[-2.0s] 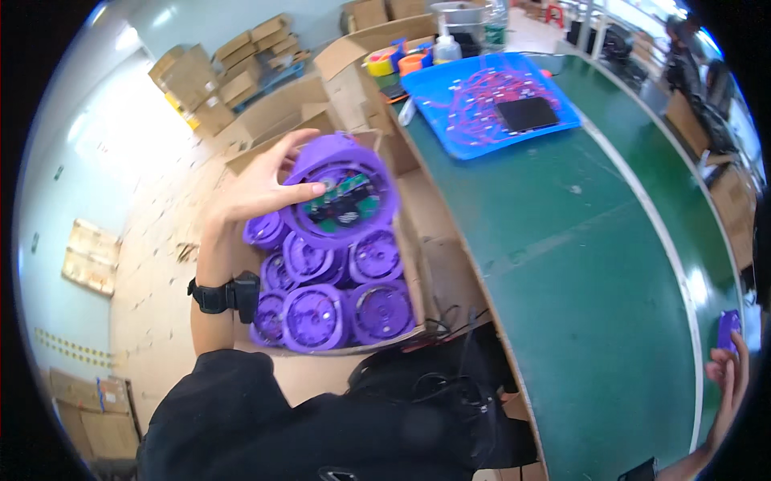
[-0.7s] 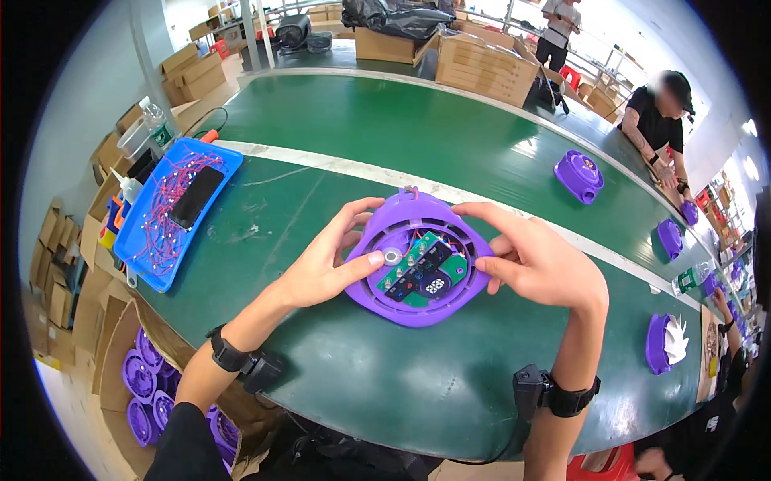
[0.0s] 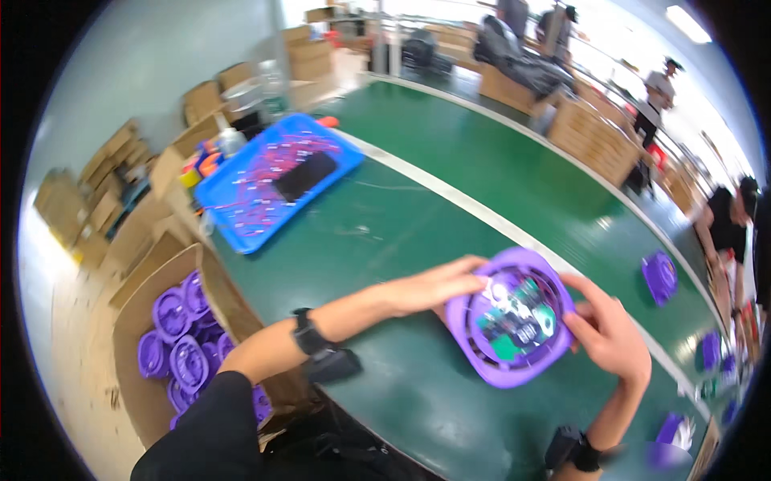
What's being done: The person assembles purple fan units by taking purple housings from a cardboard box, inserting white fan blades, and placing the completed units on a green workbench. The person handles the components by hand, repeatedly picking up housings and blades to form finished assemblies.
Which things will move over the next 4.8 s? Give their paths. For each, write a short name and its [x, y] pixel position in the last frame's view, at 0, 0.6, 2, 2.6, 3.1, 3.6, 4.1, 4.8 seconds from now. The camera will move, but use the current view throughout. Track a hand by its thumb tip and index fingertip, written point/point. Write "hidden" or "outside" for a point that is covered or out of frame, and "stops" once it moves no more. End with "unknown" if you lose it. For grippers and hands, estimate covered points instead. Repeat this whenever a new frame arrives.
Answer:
purple housing with green circuit board: [511, 317] [354, 185] [362, 168] stops
purple fan housing: hidden hidden [146, 358] [166, 320] [550, 243] [572, 269] [557, 245] [554, 206]
left hand: [488, 280]/[491, 265] [320, 179]/[331, 186] [174, 343]/[167, 342] [152, 297]/[153, 289] [535, 245]/[530, 228] [563, 302]/[583, 220] [549, 283]/[573, 209] [540, 179]/[531, 195]
right hand: [569, 319]/[560, 278] [567, 310]/[555, 281] [569, 307]/[561, 281] [565, 315]/[556, 292] [612, 262]/[575, 256] [628, 277]/[627, 252] [607, 270]/[610, 242] [571, 285]/[560, 279]

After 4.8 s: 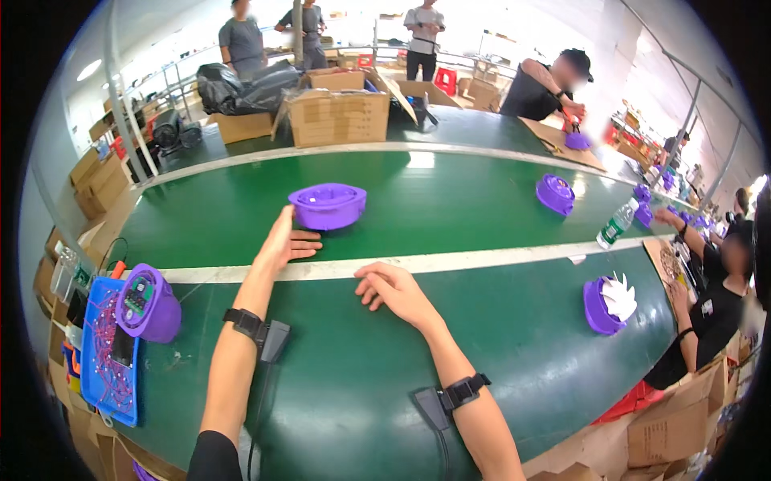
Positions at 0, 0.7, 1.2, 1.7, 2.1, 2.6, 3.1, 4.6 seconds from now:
purple fan housing: [326, 206] [378, 199] [425, 194] stops
purple fan housing with copper motor: outside outside outside outside outside [290, 328] [304, 298] [296, 258]
left hand: [287, 200]/[298, 213] [365, 239]/[370, 202] [180, 477]/[175, 460] outside outside [250, 337]/[255, 329] [272, 280]/[271, 238] [250, 241]/[266, 236]
right hand: [367, 276]/[355, 277] [368, 269]/[356, 271] [406, 240]/[395, 235] [403, 239]/[394, 233] [393, 252]/[385, 248] [337, 288]/[313, 290] [341, 285]/[332, 253] [367, 253]/[336, 260]

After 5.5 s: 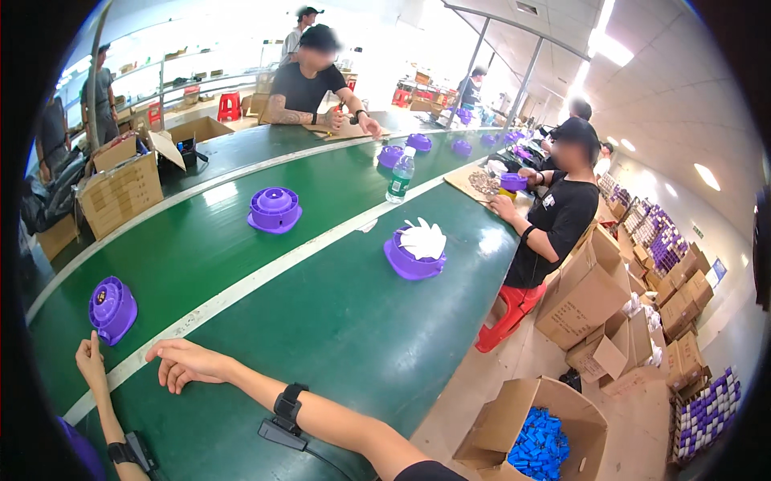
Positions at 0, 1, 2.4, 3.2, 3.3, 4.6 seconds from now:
left hand: [90, 332]/[95, 352] [94, 335]/[96, 331] unknown
right hand: [160, 347]/[151, 358] [159, 350]/[152, 361] [176, 320]/[168, 318] [172, 352]/[166, 357] [169, 354]/[163, 359] [147, 379]/[132, 234]

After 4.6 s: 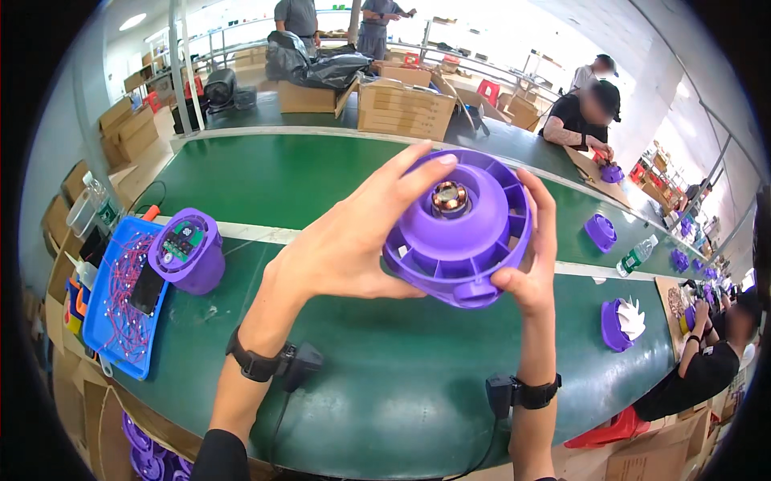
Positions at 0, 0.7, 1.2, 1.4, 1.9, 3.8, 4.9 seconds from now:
purple fan housing with copper motor: [458, 226] [420, 212] [322, 187] [322, 191] [519, 208] stops
left hand: [422, 286]/[450, 157] [378, 227]/[356, 173] [302, 202]/[274, 174] [309, 197]/[289, 174] [148, 446]/[149, 438] unknown
right hand: [491, 280]/[521, 166] [427, 226]/[440, 204] [410, 262]/[400, 251] [412, 255]/[401, 250] [437, 249]/[426, 244] [377, 284]/[341, 235] [428, 363]/[484, 192]

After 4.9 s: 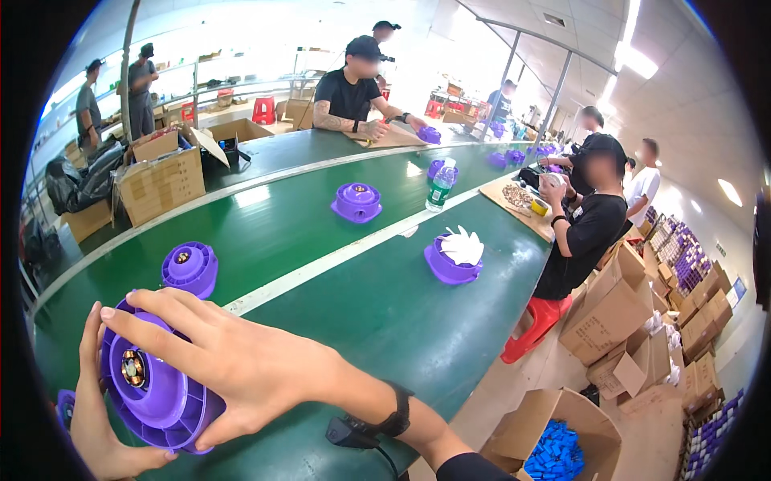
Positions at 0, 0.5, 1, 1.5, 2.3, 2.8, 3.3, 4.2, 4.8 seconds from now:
purple fan housing with copper motor: [160, 376] [137, 338] [143, 332] [144, 342] [128, 326] [146, 338] [159, 329] [112, 313] [154, 293]
left hand: [175, 460]/[93, 307] [174, 405]/[103, 275] [168, 392]/[111, 291] [128, 395]/[83, 260] [152, 370]/[99, 240] [180, 389]/[138, 260] [179, 365]/[152, 267] [120, 322]/[97, 318] [134, 316]/[136, 335]
right hand: [216, 441]/[120, 299] [200, 396]/[154, 252] [203, 379]/[141, 298] [200, 379]/[174, 256] [181, 370]/[144, 273] [187, 375]/[152, 274] [185, 353]/[169, 274] [208, 386]/[187, 363] [202, 388]/[191, 370]

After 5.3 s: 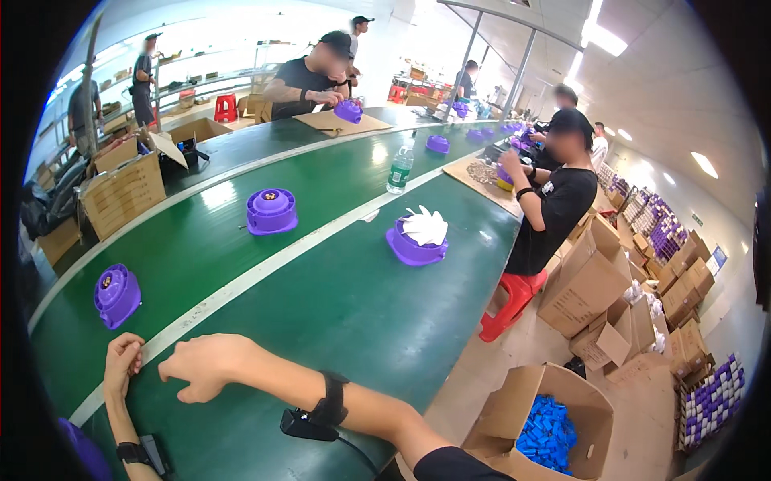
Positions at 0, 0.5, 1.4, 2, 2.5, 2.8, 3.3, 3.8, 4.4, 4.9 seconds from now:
purple fan housing with wires: hidden hidden hidden hidden hidden hidden hidden hidden [146, 349] [141, 371]
left hand: [136, 340]/[137, 348] [148, 340]/[148, 322] unknown
right hand: [192, 395]/[185, 379] [214, 363]/[228, 353] [231, 303]/[240, 291] [238, 303]/[250, 291] [219, 364]/[229, 349] [220, 370]/[213, 357] [225, 366]/[220, 359] [180, 392]/[183, 387] [184, 259]/[163, 276] [158, 332]/[156, 313]

